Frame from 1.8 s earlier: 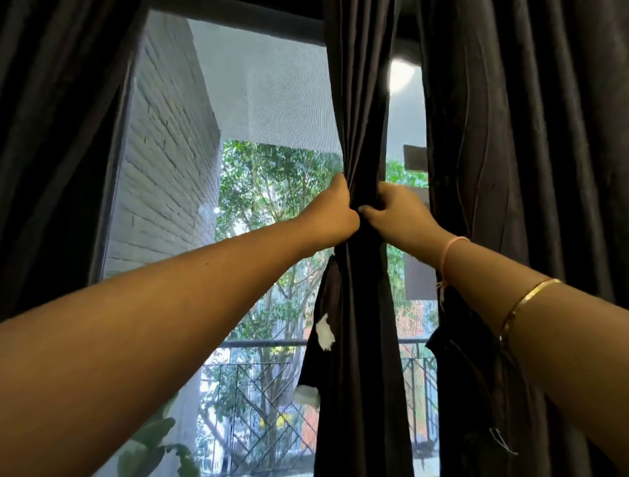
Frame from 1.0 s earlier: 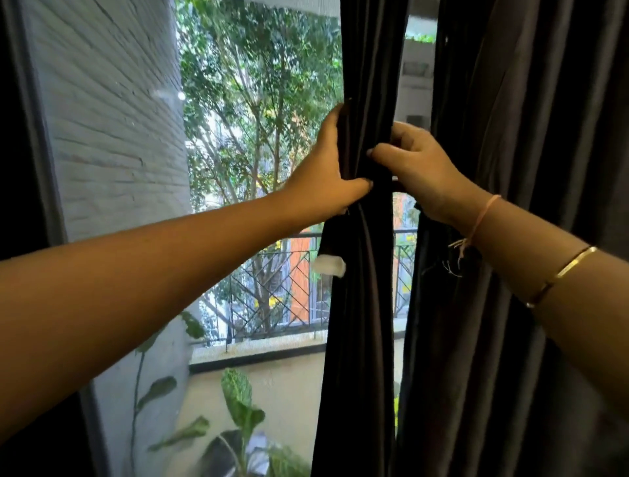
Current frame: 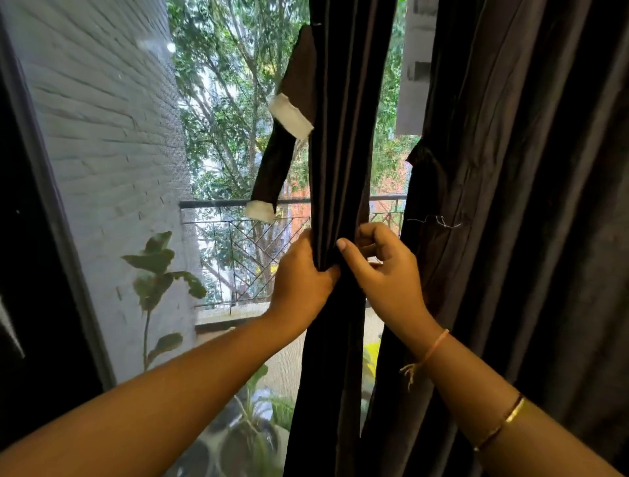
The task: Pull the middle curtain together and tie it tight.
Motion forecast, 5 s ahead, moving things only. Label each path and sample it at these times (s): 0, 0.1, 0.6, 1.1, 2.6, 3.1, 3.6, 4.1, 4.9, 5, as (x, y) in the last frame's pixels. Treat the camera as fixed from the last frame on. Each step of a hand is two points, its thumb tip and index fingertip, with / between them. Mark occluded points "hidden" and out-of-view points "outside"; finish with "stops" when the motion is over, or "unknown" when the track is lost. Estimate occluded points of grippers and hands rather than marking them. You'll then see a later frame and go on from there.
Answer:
dark brown curtain panel: (342, 128) (346, 127) (349, 152) (357, 149) (378, 76) (375, 84) (373, 92) (400, 62) (355, 39) (355, 39)
brown tieback strap with white ends: (297, 74) (297, 74) (297, 74) (330, 52) (345, 57) (299, 69) (298, 49) outside (363, 40) (359, 33)
left hand: (348, 252)/(336, 226) (348, 255)/(336, 224) (323, 216)/(332, 185) (336, 217)/(334, 191) (368, 80)/(336, 33) unknown
right hand: (342, 238)/(347, 238) (339, 233)/(345, 235) (352, 217)/(357, 226) (349, 198)/(356, 208) (370, 58)/(358, 79) (340, 60)/(345, 78) (390, 49)/(393, 51) outside outside outside

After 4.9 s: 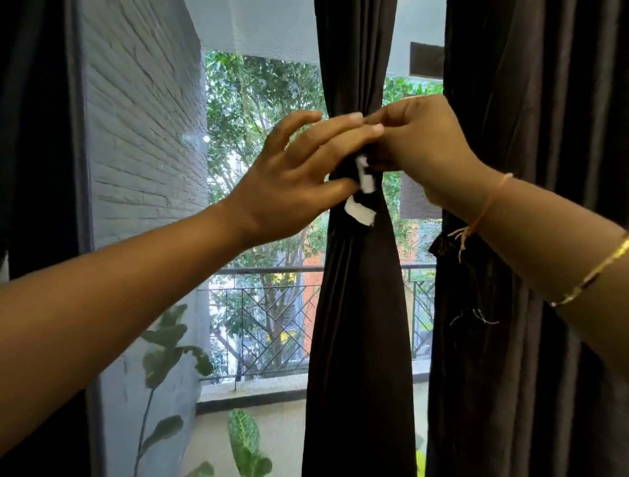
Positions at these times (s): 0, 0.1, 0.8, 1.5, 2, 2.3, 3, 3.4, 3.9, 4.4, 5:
dark brown curtain panel: (356, 167) (356, 168) (344, 173) (356, 162) (333, 168) (343, 168) (343, 166) (336, 173) (348, 165) stops
dark brown curtain panel: (521, 256) (521, 256) (521, 256) (521, 256) (521, 256) (521, 256) (521, 256) (521, 256) (521, 256) outside outside
brown tieback strap with white ends: (361, 177) (358, 173) (347, 148) (366, 137) (329, 150) (353, 158) (343, 155) (338, 161) (330, 162) stops
left hand: (356, 174)/(345, 182) (357, 175)/(347, 185) (327, 144)/(330, 138) (347, 142)/(357, 102) (340, 136)/(336, 139) (361, 127)/(351, 146) (309, 110)/(303, 101) (297, 130)/(295, 122) (411, 162)/(422, 139) (519, 147)/(453, 94) (467, 181)/(465, 129)
right hand: (358, 130)/(352, 134) (355, 133)/(349, 137) (353, 141)/(334, 120) (358, 109)/(375, 117) (341, 144)/(362, 136) (346, 153)/(360, 172) (381, 160)/(391, 185) (370, 167)/(387, 189) (466, 119)/(470, 133) (520, 154)/(544, 136) (475, 170)/(489, 155)

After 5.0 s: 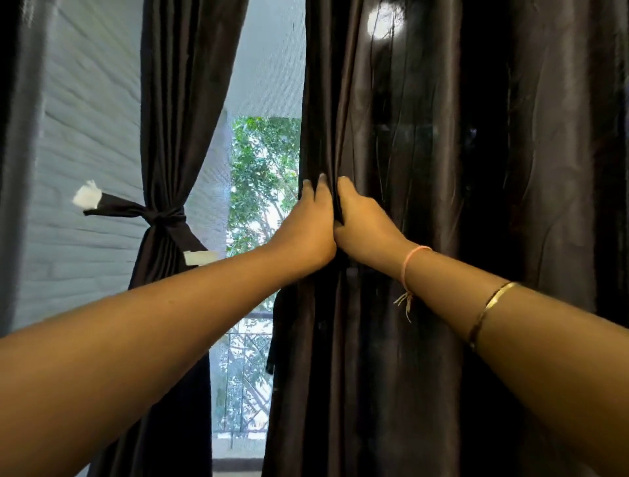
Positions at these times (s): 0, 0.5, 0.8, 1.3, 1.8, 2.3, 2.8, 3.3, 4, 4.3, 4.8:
dark brown curtain panel: (393, 285) (395, 268) (401, 255) (416, 166) (367, 164) (421, 170) (488, 157) (455, 138) (353, 123) (425, 145) (402, 236)
left hand: (327, 227)/(323, 171) (310, 212)/(322, 159) (332, 176)/(326, 146) (340, 131)/(355, 94) (305, 114)/(306, 96) (359, 123)/(340, 78) (397, 117)/(395, 94) (378, 104)/(361, 94) (330, 108)/(335, 27) (392, 141)/(390, 90) (395, 232)/(381, 174)
right hand: (327, 216)/(333, 199) (325, 227)/(306, 212) (399, 138)/(401, 114) (400, 102)/(399, 119) (307, 100)/(318, 99) (358, 75)/(365, 125) (515, 85)/(527, 27) (475, 102)/(478, 76) (337, 86)/(325, 26) (390, 112)/(381, 42) (382, 225)/(367, 168)

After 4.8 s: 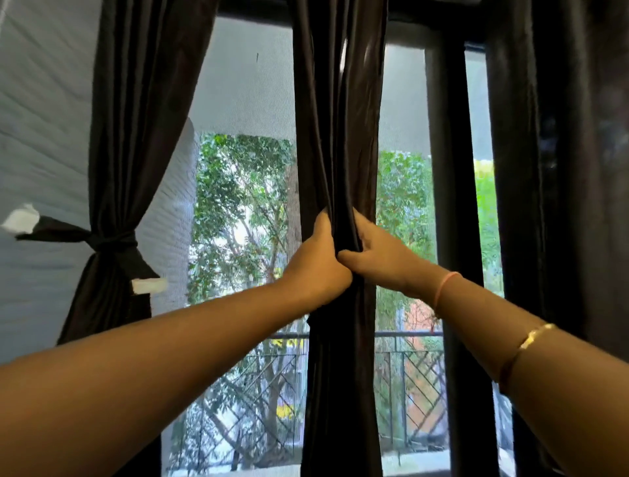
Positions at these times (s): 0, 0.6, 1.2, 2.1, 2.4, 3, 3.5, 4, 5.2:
dark brown curtain panel: (342, 270) (333, 280) (335, 286) (334, 296) (336, 297) (339, 298) (340, 298) (338, 295) (326, 302)
brown tieback strap with white ends: (300, 375) (300, 375) (300, 375) (300, 375) (300, 375) (300, 375) (300, 375) (300, 375) (300, 360)
left hand: (347, 260)/(335, 204) (329, 284)/(333, 255) (325, 297)/(351, 264) (318, 290)/(324, 253) (327, 297)/(332, 258) (326, 299)/(340, 265) (324, 302)/(336, 268) (321, 296)/(325, 247) (313, 339)/(310, 336)
right hand: (335, 254)/(321, 199) (329, 287)/(332, 234) (323, 282)/(329, 242) (334, 287)/(331, 293) (331, 288)/(327, 293) (331, 292)/(314, 279) (325, 302)/(310, 277) (319, 298)/(310, 274) (334, 268)/(341, 280)

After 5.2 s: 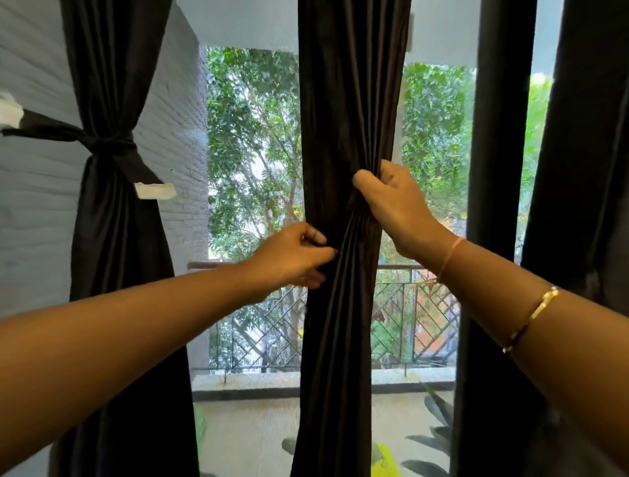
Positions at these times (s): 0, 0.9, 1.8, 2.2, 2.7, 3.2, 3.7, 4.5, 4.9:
dark brown curtain panel: (344, 211) (339, 211) (347, 207) (355, 210) (350, 216) (338, 221) (333, 229) (331, 235) (329, 229)
brown tieback strap with white ends: (316, 266) (296, 270) (310, 269) (307, 286) (301, 281) (364, 231) (331, 247) (324, 255) (324, 248)
left hand: (329, 250)/(326, 247) (315, 223)/(328, 240) (353, 201)/(353, 236) (364, 218)/(366, 237) (357, 218)/(362, 237) (349, 212)/(346, 227) (321, 227)/(317, 245) (329, 233)/(345, 243) (326, 244)/(339, 243)
right hand: (354, 174)/(362, 187) (356, 174)/(378, 187) (345, 175)/(354, 176) (351, 174)/(352, 182) (382, 192)/(336, 222) (342, 201)/(357, 214) (334, 223)/(341, 226) (324, 253)/(336, 244) (336, 225)/(341, 226)

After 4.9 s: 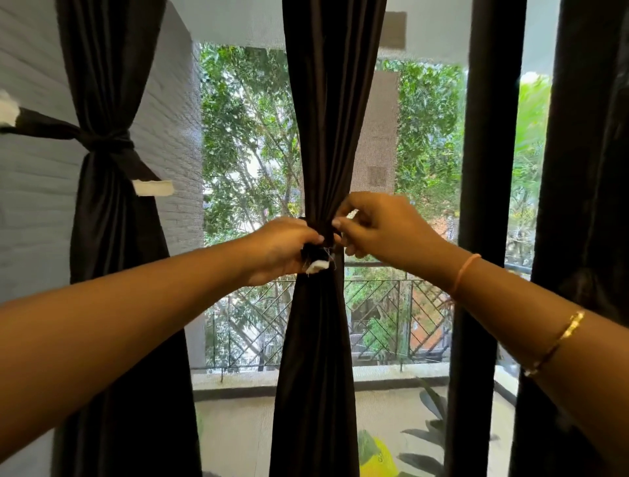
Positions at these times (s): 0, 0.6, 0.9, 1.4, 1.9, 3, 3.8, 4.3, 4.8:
brown tieback strap with white ends: (319, 244) (340, 217) (338, 220) (332, 235) (319, 236) (322, 220) (326, 225) (328, 216) (328, 217)
left hand: (321, 241)/(335, 240) (333, 219)/(322, 227) (338, 232)/(330, 207) (339, 255)/(319, 257) (315, 261)/(306, 234) (316, 224)/(314, 207) (329, 238)/(316, 225) (336, 226)/(322, 209) (328, 230)/(311, 222)
right hand: (331, 221)/(336, 223) (348, 213)/(345, 211) (344, 215)/(346, 212) (330, 269)/(332, 265) (338, 229)/(302, 211) (316, 208)/(337, 222) (335, 197)/(328, 193) (332, 205)/(338, 206) (345, 205)/(335, 187)

